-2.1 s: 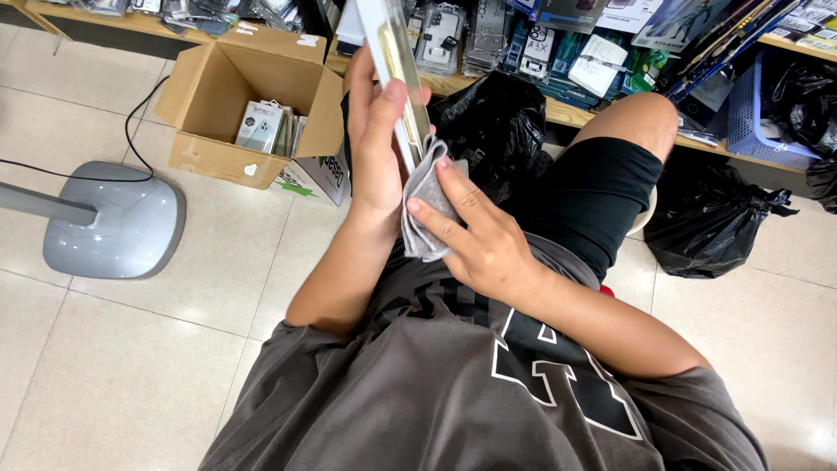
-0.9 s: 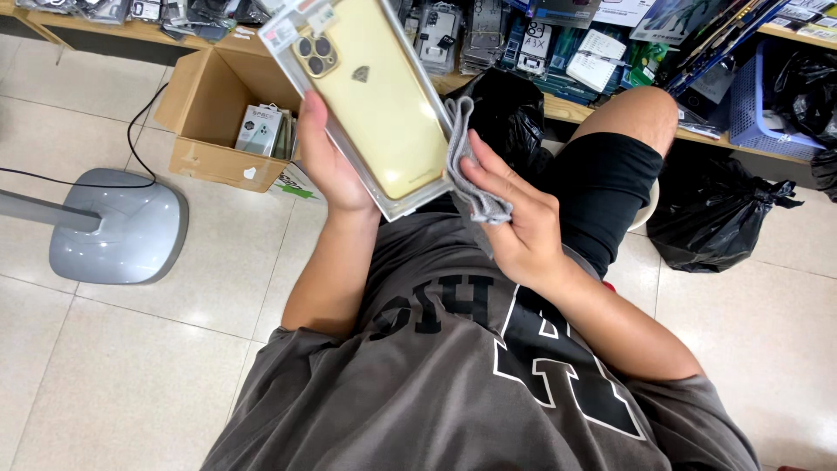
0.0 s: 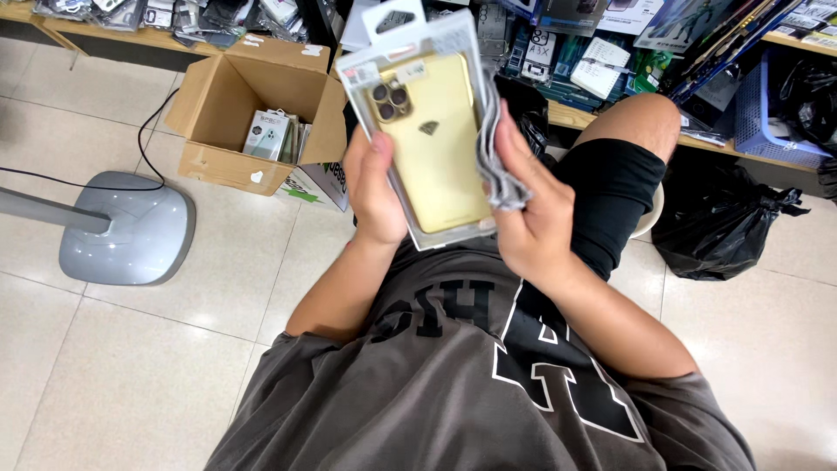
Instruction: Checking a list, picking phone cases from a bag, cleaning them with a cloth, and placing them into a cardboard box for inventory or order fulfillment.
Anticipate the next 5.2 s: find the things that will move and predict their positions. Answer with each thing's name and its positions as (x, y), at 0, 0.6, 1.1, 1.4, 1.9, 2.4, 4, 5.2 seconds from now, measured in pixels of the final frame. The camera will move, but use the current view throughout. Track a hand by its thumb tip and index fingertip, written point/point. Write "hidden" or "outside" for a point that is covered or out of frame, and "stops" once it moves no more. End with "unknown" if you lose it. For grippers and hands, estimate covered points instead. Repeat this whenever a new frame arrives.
boxed gold phone case: (426, 136) (415, 105) (455, 150) (461, 203) (456, 172) (448, 226) (447, 175) (374, 105)
grey cleaning cloth: (498, 150) (439, 214) (589, 102) (473, 105) (549, 88) (451, 122) hidden (541, 162)
left hand: (385, 141)/(407, 99) (406, 121)/(390, 55) (409, 146)/(471, 110) (427, 155)/(469, 140) (427, 139)/(473, 126) (423, 156)/(471, 136) (410, 129)/(476, 141) (295, 88)/(353, 42)
right hand: (495, 175)/(505, 127) (446, 244)/(429, 215) (633, 118)/(649, 60) (439, 144)/(442, 95) (553, 44)/(580, 87) (429, 207)/(425, 120) unknown

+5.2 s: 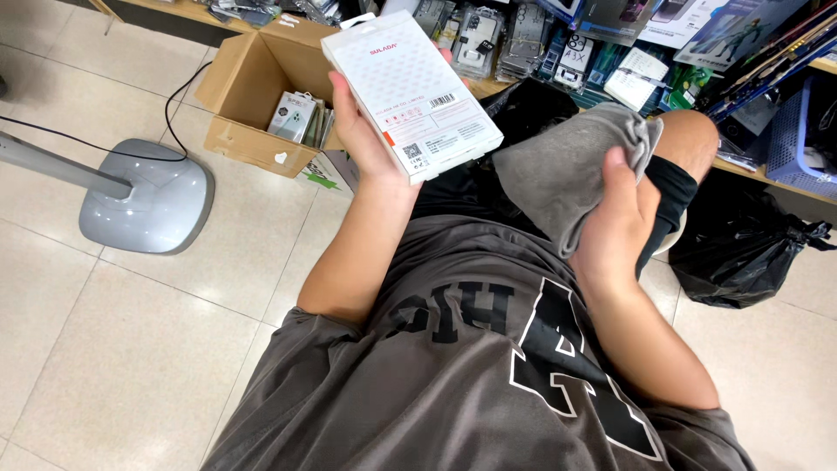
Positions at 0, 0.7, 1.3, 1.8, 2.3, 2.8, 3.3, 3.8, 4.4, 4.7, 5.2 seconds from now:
boxed gold phone case: (411, 97) (396, 115) (445, 121) (510, 176) (506, 116) (453, 40) (285, 83) (291, 125) stops
grey cleaning cloth: (573, 170) (577, 131) (528, 190) (550, 175) (540, 169) (526, 115) (490, 145) (494, 155) (522, 65) (505, 90) (511, 95)
left hand: (335, 73)/(397, 32) (359, 110)/(348, 10) (450, 190)/(413, 86) (512, 267)/(480, 184) (511, 207)/(488, 123) (476, 122)/(436, 45) (305, 73)/(261, 52) (310, 133)/(277, 112) (500, 44)/(487, 16) (507, 76)/(518, 77) (503, 91)/(512, 93)
right hand: (615, 160)/(612, 139) (602, 163)/(566, 130) (556, 173)/(521, 161) (557, 168)/(529, 168) (521, 174)/(507, 168) (532, 114)/(506, 116) (517, 120)/(499, 129) (520, 128)/(506, 135) (541, 94)/(538, 84) (663, 60)/(664, 63) (626, 103)/(628, 76)

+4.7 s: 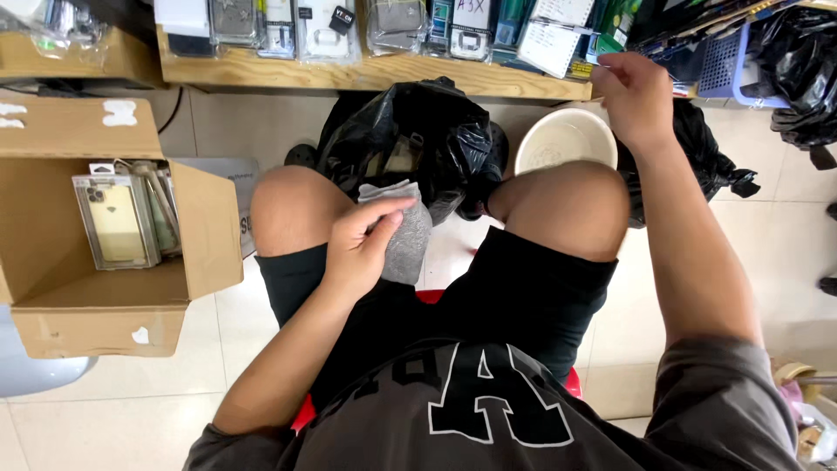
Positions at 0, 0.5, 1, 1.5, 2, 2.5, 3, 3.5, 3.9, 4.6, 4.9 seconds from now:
grey cleaning cloth: (403, 233) (410, 201) (415, 211) hidden hidden hidden hidden hidden hidden (430, 252) (421, 231)
small spiral notebook: (555, 37) (559, 17) (548, 40) (409, 250) (413, 308) (410, 371) (407, 401) (409, 413) (407, 423) (521, 202) (632, 68)
ballpoint pen: hidden hidden hidden (458, 344) (563, 412) outside outside outside outside (630, 290) (683, 128)
left hand: (398, 212)/(413, 201) (398, 199)/(410, 194) (409, 194)/(423, 195) (410, 245)/(426, 209) (412, 305)/(434, 284) (412, 357)/(432, 337) (407, 380)/(430, 360) (414, 388)/(438, 368) (413, 393)/(440, 370) (406, 247)/(443, 232) (423, 237)/(442, 222)
right hand: (595, 70)/(596, 62) (549, 62)/(547, 19) (569, 73)/(555, 54) (452, 311)/(444, 318) (681, 350)/(611, 321) (503, 366)/(516, 337) (494, 358)/(505, 359) (485, 360)/(502, 368) (500, 368)/(510, 363) (580, 226)/(595, 192) (645, 106)/(661, 90)

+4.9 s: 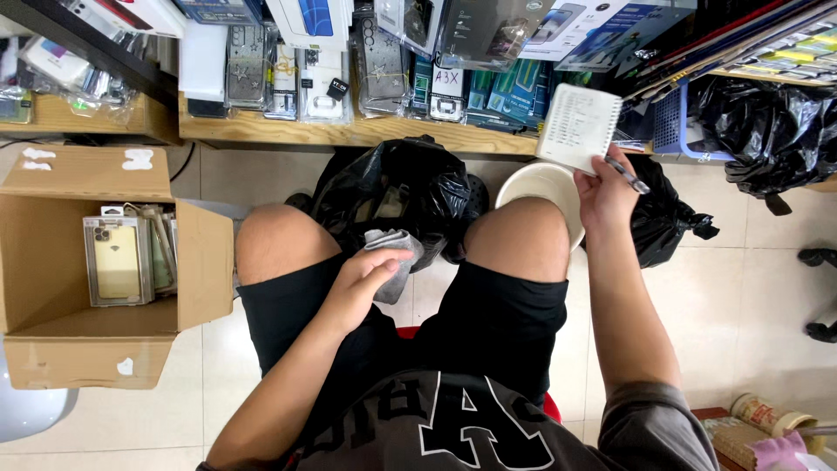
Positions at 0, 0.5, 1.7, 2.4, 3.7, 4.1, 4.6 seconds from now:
grey cleaning cloth: (395, 259) (404, 235) (247, 451) (192, 370) (295, 350) (410, 272) (483, 81)
small spiral notebook: (578, 127) (516, 102) (521, 87) stops
ballpoint pen: (625, 174) (537, 127) (523, 90) stops
left hand: (396, 263)/(415, 252) (406, 254)/(413, 244) (265, 458)/(255, 439) (223, 408)/(198, 393) (280, 364)/(278, 337) (389, 266)/(340, 168) (402, 195)/(398, 204)
right hand: (595, 158)/(608, 146) (531, 122)/(541, 108) (559, 409)/(546, 403) (578, 334)/(602, 316) outside (496, 198)/(393, 205) (483, 70)/(489, 53)

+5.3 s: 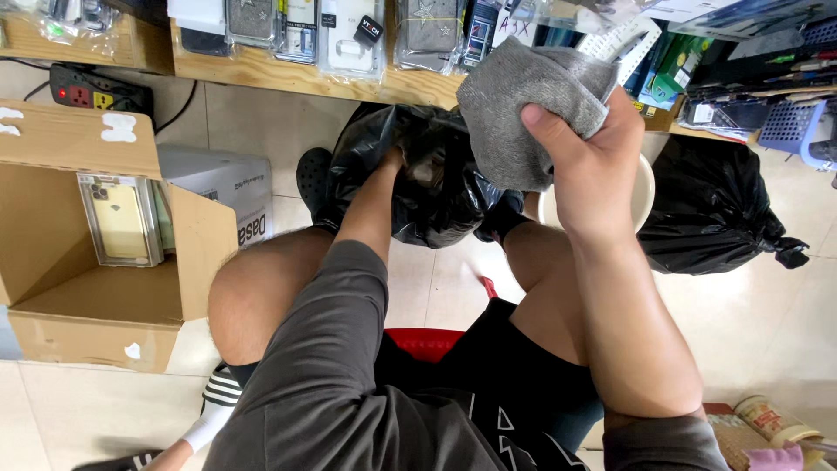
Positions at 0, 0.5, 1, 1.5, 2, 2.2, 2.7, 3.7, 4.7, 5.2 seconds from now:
grey cleaning cloth: (530, 111) (535, 128) (523, 123) (524, 120) (622, 87) (622, 102) (620, 130) (414, 333) (486, 276) (395, 241)
blue phone case in plastic wrap: hidden hidden hidden hidden (449, 173) (501, 183) (500, 291) (395, 334) (377, 274) (379, 309)
left hand: (409, 155)/(406, 144) (432, 174)/(425, 168) (450, 175)/(439, 177) (442, 196)/(439, 187) (421, 176)/(436, 159) (458, 238)/(465, 138) (480, 330)/(472, 291) (402, 330)/(416, 267) (339, 294)/(366, 156) (334, 269)/(395, 198)
right hand: (530, 107)/(544, 75) (537, 123)/(550, 91) (521, 125)/(535, 93) (522, 119)/(537, 90) (637, 70)/(650, 62) (634, 83)/(644, 72) (578, 145)/(599, 125) (395, 407)/(394, 332) (501, 327)/(503, 255) (390, 308)/(394, 246)

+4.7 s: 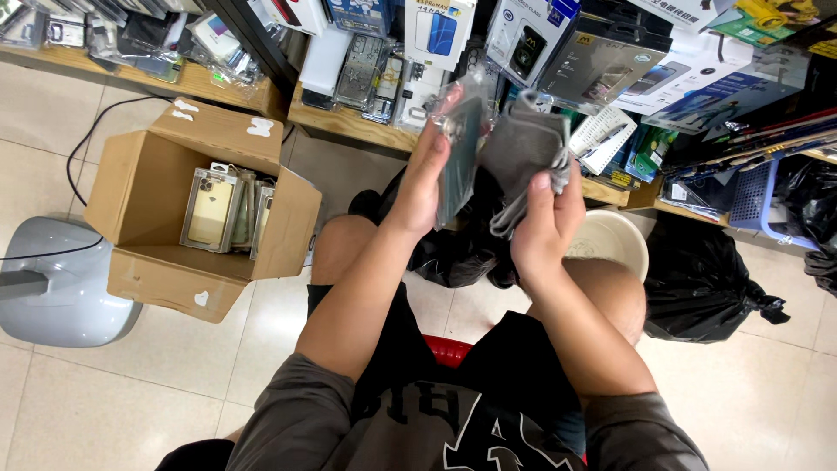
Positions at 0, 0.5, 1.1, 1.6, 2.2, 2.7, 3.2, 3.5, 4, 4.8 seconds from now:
grey cleaning cloth: (526, 157) (475, 129) (439, 191) (518, 133) (500, 174) (457, 151) (530, 151) (500, 160) (519, 150) (449, 209)
blue phone case in plastic wrap: (459, 154) (456, 180) (421, 126) (473, 158) (447, 140) (449, 148) (477, 157) (475, 152) (468, 158) (403, 138)
left hand: (446, 138)/(462, 90) (441, 134)/(479, 106) (381, 107)/(431, 79) (442, 141)/(469, 134) (419, 120)/(427, 93) (471, 168)/(477, 165) (438, 135)/(452, 121) (451, 135)/(467, 106) (489, 152)/(472, 102) (390, 109)/(383, 76)
right hand: (535, 183)/(535, 153) (462, 183)/(473, 133) (434, 237)/(424, 206) (514, 159)/(529, 121) (511, 172)/(507, 162) (459, 193)/(457, 146) (545, 148)/(529, 144) (503, 156)/(493, 155) (527, 161)/(523, 144) (468, 224)/(460, 194)

